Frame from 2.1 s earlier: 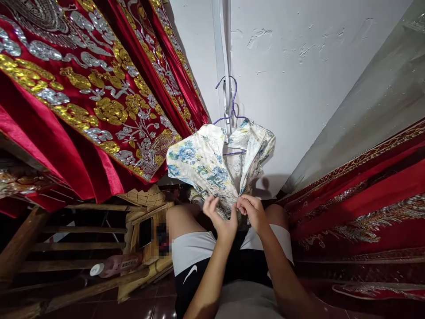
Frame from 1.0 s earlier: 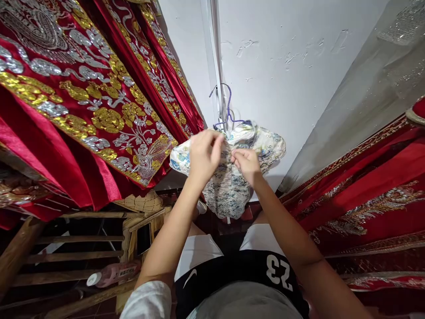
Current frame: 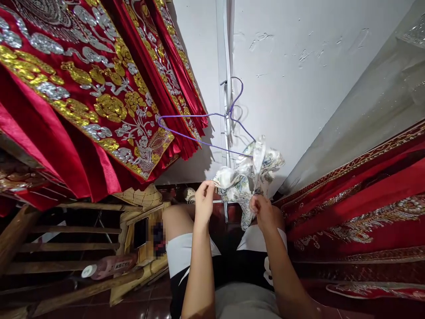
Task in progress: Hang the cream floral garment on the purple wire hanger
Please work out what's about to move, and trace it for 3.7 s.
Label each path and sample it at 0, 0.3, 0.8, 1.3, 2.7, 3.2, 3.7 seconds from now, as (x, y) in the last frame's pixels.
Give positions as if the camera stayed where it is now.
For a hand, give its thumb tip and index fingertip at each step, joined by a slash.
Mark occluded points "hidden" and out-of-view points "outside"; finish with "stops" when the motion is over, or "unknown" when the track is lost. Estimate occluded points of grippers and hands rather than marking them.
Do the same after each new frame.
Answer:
cream floral garment: (247, 175) (232, 206) (233, 205) (225, 183) (235, 179) (234, 175) (234, 171)
purple wire hanger: (214, 129) (214, 129) (214, 129) (214, 129) (240, 132) (239, 128) (238, 124)
right hand: (252, 195)/(254, 207) (243, 190)/(242, 201) (238, 176)/(236, 171) (255, 154)/(260, 158) (280, 150)/(289, 148) unknown

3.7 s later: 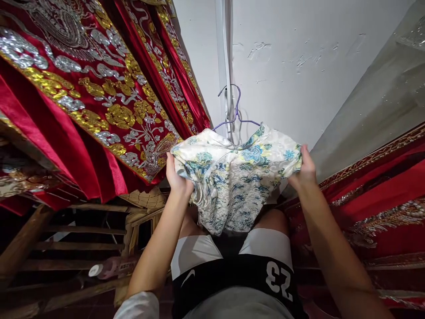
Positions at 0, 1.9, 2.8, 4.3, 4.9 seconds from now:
cream floral garment: (234, 175) (215, 176) (230, 167) (232, 170) (245, 201)
purple wire hanger: (236, 129) (224, 135) stops
left hand: (169, 148)/(192, 139) (219, 207)/(219, 204) (230, 203)/(233, 204) (181, 170)/(182, 173) (231, 199)/(234, 204)
right hand: (305, 143)/(280, 143) (245, 198)/(241, 211) (229, 198)/(229, 205) (238, 187)/(239, 192) (245, 188)/(241, 200)

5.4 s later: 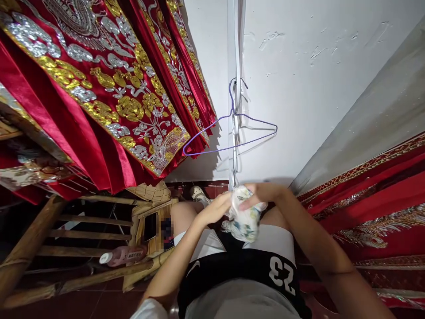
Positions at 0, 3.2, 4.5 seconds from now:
cream floral garment: (244, 214) (236, 172) (233, 168)
purple wire hanger: (232, 131) (234, 124) (255, 116)
left hand: (236, 199)/(244, 201) (172, 141)/(190, 133) unknown
right hand: (242, 208)/(243, 196) (276, 149)/(262, 148) (304, 144)/(298, 150)

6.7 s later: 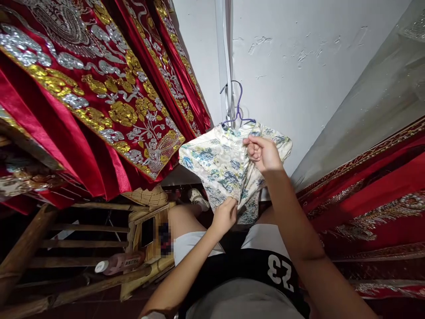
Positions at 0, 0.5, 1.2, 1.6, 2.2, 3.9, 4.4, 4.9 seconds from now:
cream floral garment: (234, 168) (235, 171) (246, 174) (242, 210) (239, 214) (240, 179) (240, 176) (239, 173)
purple wire hanger: (238, 123) (238, 123) (238, 123) (238, 123) (238, 123) (247, 129) (243, 128) (238, 127)
left hand: (235, 207)/(238, 210) (240, 140)/(242, 143) (211, 187)/(212, 185) (235, 191)/(238, 201) (230, 198)/(239, 205) (210, 146)/(206, 149) unknown
right hand: (246, 135)/(245, 144) (240, 143)/(240, 154) (247, 194)/(249, 205) (247, 190)/(243, 202) (237, 200)/(235, 198) (288, 143)/(307, 123) unknown

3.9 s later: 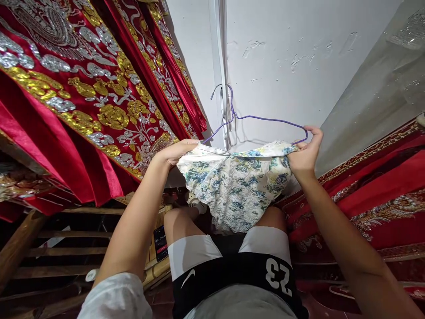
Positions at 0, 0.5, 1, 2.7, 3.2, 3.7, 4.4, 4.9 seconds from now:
cream floral garment: (236, 182) (236, 178) (235, 175) (218, 183) (216, 183) (231, 169) (233, 170) (227, 174)
purple wire hanger: (242, 131) (238, 130) (233, 130) hidden (221, 138) stops

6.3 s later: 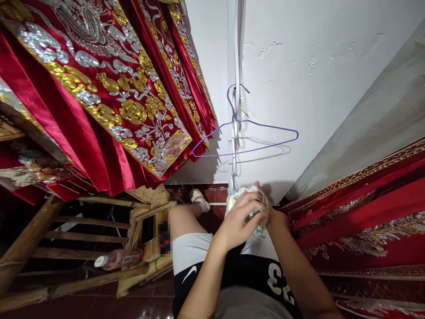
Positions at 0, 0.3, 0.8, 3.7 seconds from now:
cream floral garment: (247, 208) (246, 214) (229, 189) (227, 163)
purple wire hanger: (242, 137) (242, 137) (242, 137) (258, 118)
left hand: (263, 213)/(264, 211) (240, 199)/(243, 207) (201, 183)/(196, 187) unknown
right hand: (258, 182)/(238, 201) (247, 205)/(250, 202) (251, 154)/(245, 152) (272, 151)/(282, 132)

